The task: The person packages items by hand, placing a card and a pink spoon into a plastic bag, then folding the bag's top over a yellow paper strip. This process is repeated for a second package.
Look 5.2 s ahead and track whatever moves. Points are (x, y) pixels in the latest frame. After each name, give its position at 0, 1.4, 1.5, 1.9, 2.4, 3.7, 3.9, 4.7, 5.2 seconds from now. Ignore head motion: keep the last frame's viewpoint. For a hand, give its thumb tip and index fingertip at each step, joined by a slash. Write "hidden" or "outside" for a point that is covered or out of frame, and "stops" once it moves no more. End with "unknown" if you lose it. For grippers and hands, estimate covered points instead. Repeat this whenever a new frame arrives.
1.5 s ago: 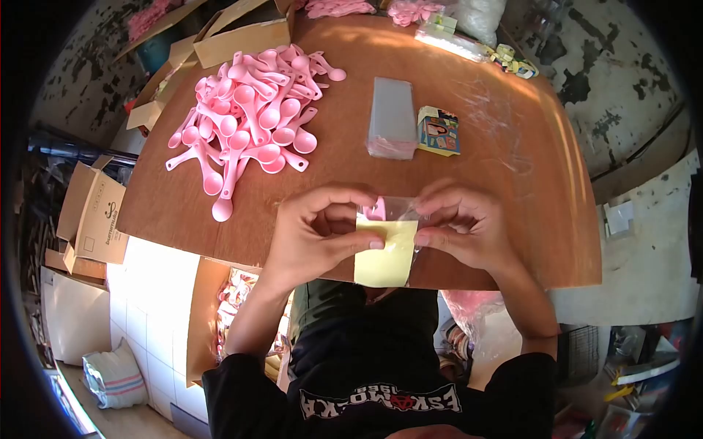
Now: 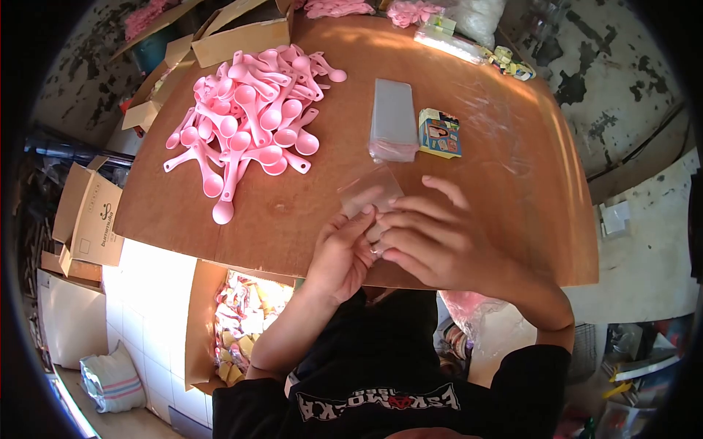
clear plastic bag: (371, 200) (343, 197) (343, 199) (343, 199) (343, 203) (387, 220) (382, 216) (391, 224) (392, 227)
blue picture card with yellow back: (442, 136) (418, 232) (407, 235) (392, 238) (404, 240) (384, 213) (383, 213) (397, 223) (389, 216)
left hand: (366, 209)/(381, 194) (361, 206)/(338, 176) (361, 206)/(338, 176) (365, 211)/(342, 177) (363, 215)/(331, 180) (406, 234)/(406, 210) (415, 245)/(415, 220) (378, 207)/(373, 174) (392, 218)/(400, 190)
right hand: (401, 246)/(397, 233) (436, 270)/(444, 256) (425, 271)/(432, 256) (413, 274)/(417, 258) (419, 278)/(425, 265) (416, 255)/(438, 223) (414, 254)/(440, 225) (428, 252)/(420, 241) (413, 245)/(413, 240)

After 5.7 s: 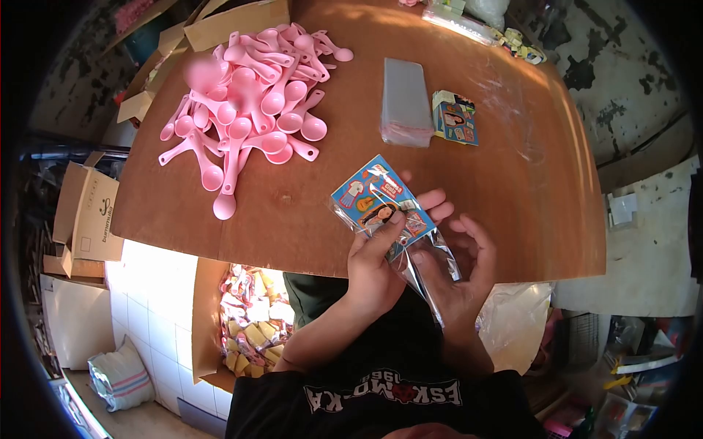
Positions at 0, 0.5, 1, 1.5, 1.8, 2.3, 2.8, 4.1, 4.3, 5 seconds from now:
clear plastic bag: (400, 228) (354, 227) (355, 240) (344, 212) (352, 203) (415, 243) (453, 204) (441, 236) (437, 219) (428, 213)
blue picture card with yellow back: (382, 205) (327, 199) (329, 208) (308, 181) (315, 179) (385, 205) hidden (429, 273) (429, 250) (424, 244)
pink plastic spoon: (335, 48) (335, 48) (336, 49) (430, 138) (455, 272) (429, 233) (463, 214) (436, 247) (436, 232) (434, 217)
left hand: (399, 212)/(402, 175) (340, 206)/(341, 167) (348, 217)/(347, 181) (310, 167)/(316, 154) (315, 161)/(322, 153) (372, 185)/(404, 176) (439, 217)/(421, 152) (414, 225)/(402, 179) (413, 208)/(408, 181) (401, 192)/(405, 173)
right hand: (433, 246)/(451, 229) (440, 157)/(436, 143) (325, 43)/(325, 32) (455, 132)/(450, 112) (493, 298)/(501, 304) (470, 265)/(466, 271) (489, 193)/(479, 180) (528, 104)/(518, 98) (527, 118)/(534, 103) (521, 123)/(522, 107)

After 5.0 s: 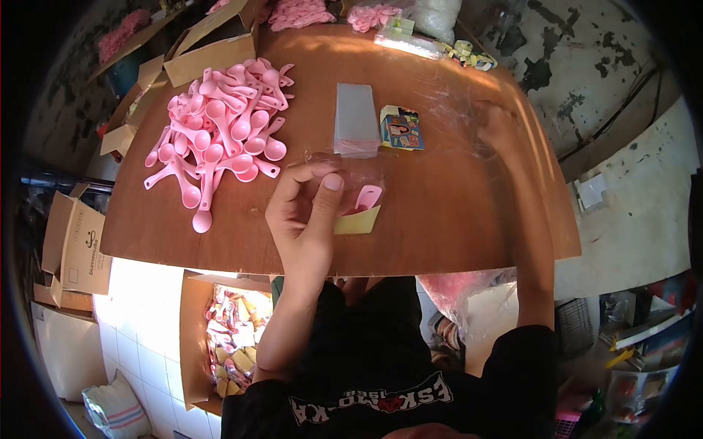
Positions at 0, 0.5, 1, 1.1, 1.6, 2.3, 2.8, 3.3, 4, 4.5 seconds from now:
clear plastic bag: (356, 195) (373, 190) (386, 181) (389, 167) (365, 200) (357, 218) (352, 225) (348, 224) hidden hidden
blue picture card with yellow back: (356, 222) (372, 215) (389, 203) (385, 209) (369, 233) (359, 234) (350, 238) (347, 237) hidden hidden
pink plastic spoon: (366, 202) (382, 196) (394, 183) (387, 178) (376, 195) (369, 197) (363, 200) (361, 198) hidden hidden
left hand: (330, 180)/(334, 166) (351, 177)/(354, 165) (384, 182)/(361, 142) (388, 194)/(343, 131) (379, 217)/(365, 172) (331, 186)/(336, 177) (325, 198)/(333, 191) (332, 195)/(327, 168) (253, 341)/(239, 316) (331, 323)/(340, 305)
right hand: (463, 123)/(465, 109) (469, 110)/(477, 105) (405, 170)/(399, 156) (412, 155)/(411, 142) (386, 176)/(376, 176) (385, 184)/(376, 178) (386, 196)/(370, 193) (370, 213)/(367, 195) (371, 128)/(368, 121) (370, 123)/(368, 124)

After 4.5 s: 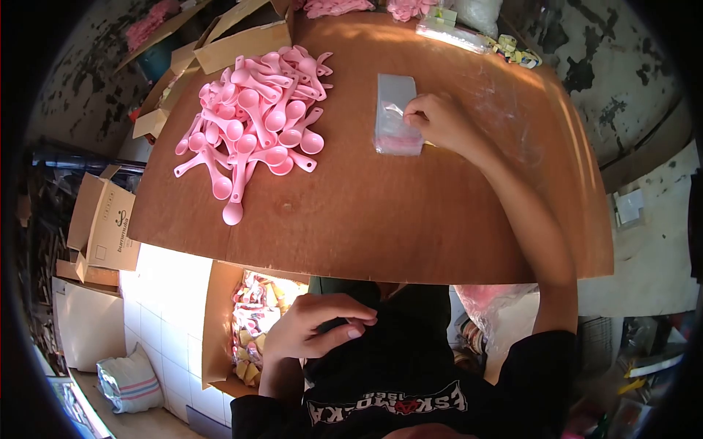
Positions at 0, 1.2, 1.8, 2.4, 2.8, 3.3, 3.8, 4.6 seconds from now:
clear plastic bag: (397, 115) (396, 115) (421, 74) (351, 194) (328, 193) (338, 200) (356, 217) (381, 227)
blue picture card with yellow back: (448, 129) (448, 129) (448, 129) (448, 129) (450, 129) (476, 196) (423, 248) (400, 247)
left hand: (359, 332)/(371, 315) (383, 120)/(374, 106) (390, 118)/(372, 98) (348, 178)/(354, 156) (342, 190)/(327, 163) (362, 204)/(335, 170) (383, 233)/(357, 189) (371, 226)/(368, 193)
right hand: (414, 119)/(412, 120) (415, 127)/(408, 121) (458, 82)/(454, 79) (428, 184)/(429, 175) (461, 138)/(478, 143) (509, 205)/(507, 194) (453, 259)/(452, 243) (447, 272)/(442, 243)

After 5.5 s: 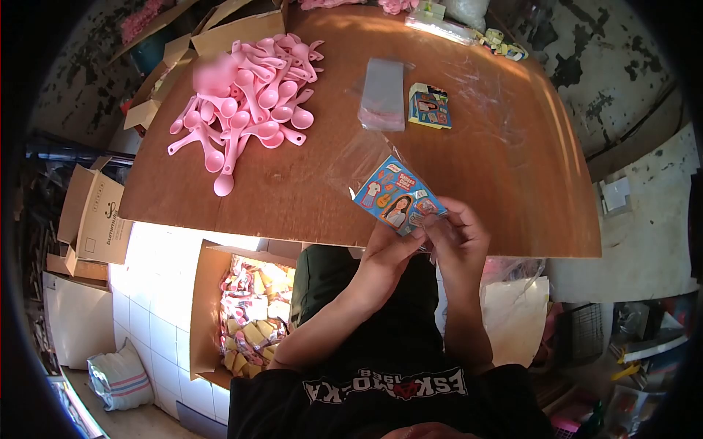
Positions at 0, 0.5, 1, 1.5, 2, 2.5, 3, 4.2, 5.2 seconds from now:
clear plastic bag: (387, 187) (377, 202) (362, 199) (319, 188) (313, 185) (286, 177) (304, 182) (415, 91) (404, 197)
blue picture card with yellow back: (400, 199) (388, 209) (358, 188) (293, 174) (285, 171) (254, 174) (277, 174) hidden (387, 233)
pink plastic spoon: (292, 105) (292, 105) (292, 105) (292, 103) (281, 92) (372, 186) (359, 185) (413, 94) hidden
left hand: (419, 229)/(424, 203) (375, 190)/(394, 168) (354, 182)/(389, 170) (287, 167)/(304, 151) (280, 162)/(296, 147) (251, 160)/(261, 142) (275, 162)/(290, 142) (343, 152)/(302, 122) (393, 166)/(400, 151)
right hand: (429, 218)/(433, 198) (416, 233)/(410, 224) (395, 228)/(385, 216) (310, 96)/(306, 93) (298, 91)/(290, 88) (385, 184)/(373, 163) (381, 187)/(370, 158) (442, 54)/(440, 53) (428, 147)/(421, 137)

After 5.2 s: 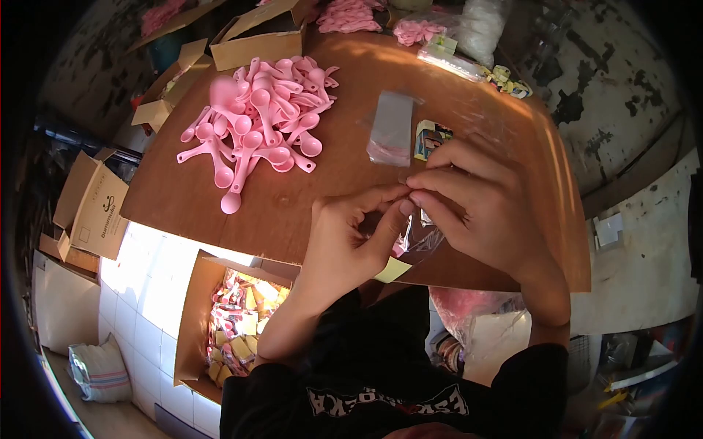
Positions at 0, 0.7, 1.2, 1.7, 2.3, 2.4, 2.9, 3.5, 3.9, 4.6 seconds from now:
clear plastic bag: (409, 236) (407, 210) (402, 194) (391, 206) (389, 219) (389, 220) (329, 286) hidden hidden hidden
blue picture card with yellow back: (392, 269) (390, 247) (398, 218) (388, 226) (384, 231) (383, 231) (330, 286) hidden hidden hidden
pink plastic spoon: hidden (399, 225) (407, 198) (398, 195) (395, 200) (394, 201) hidden hidden hidden hidden
clear plastic bag: hidden hidden hidden (397, 123) (397, 123) (397, 123) (397, 123) (386, 113) (372, 190) (342, 182)
blue picture card with yellow back: (435, 142) (435, 142) (435, 142) (435, 142) (435, 142) (435, 142) (435, 142) (435, 142) (435, 142) (458, 162)
left hand: (401, 206)/(408, 192) (376, 193)/(383, 175) (392, 166)/(400, 156) (379, 185)/(382, 174) (365, 197)/(374, 187) (365, 198)/(374, 188) (307, 295)/(319, 284) (332, 299)/(340, 258) (378, 192)/(390, 179) (349, 177)/(343, 151)
right hand: (434, 193)/(429, 183) (564, 113)/(558, 118) (455, 201)/(444, 169) (418, 191)/(407, 180) (427, 200)/(414, 195) (426, 203)/(412, 200) (410, 199)/(405, 178) (397, 133)/(397, 132) (411, 204)/(419, 192) (475, 161)/(476, 160)

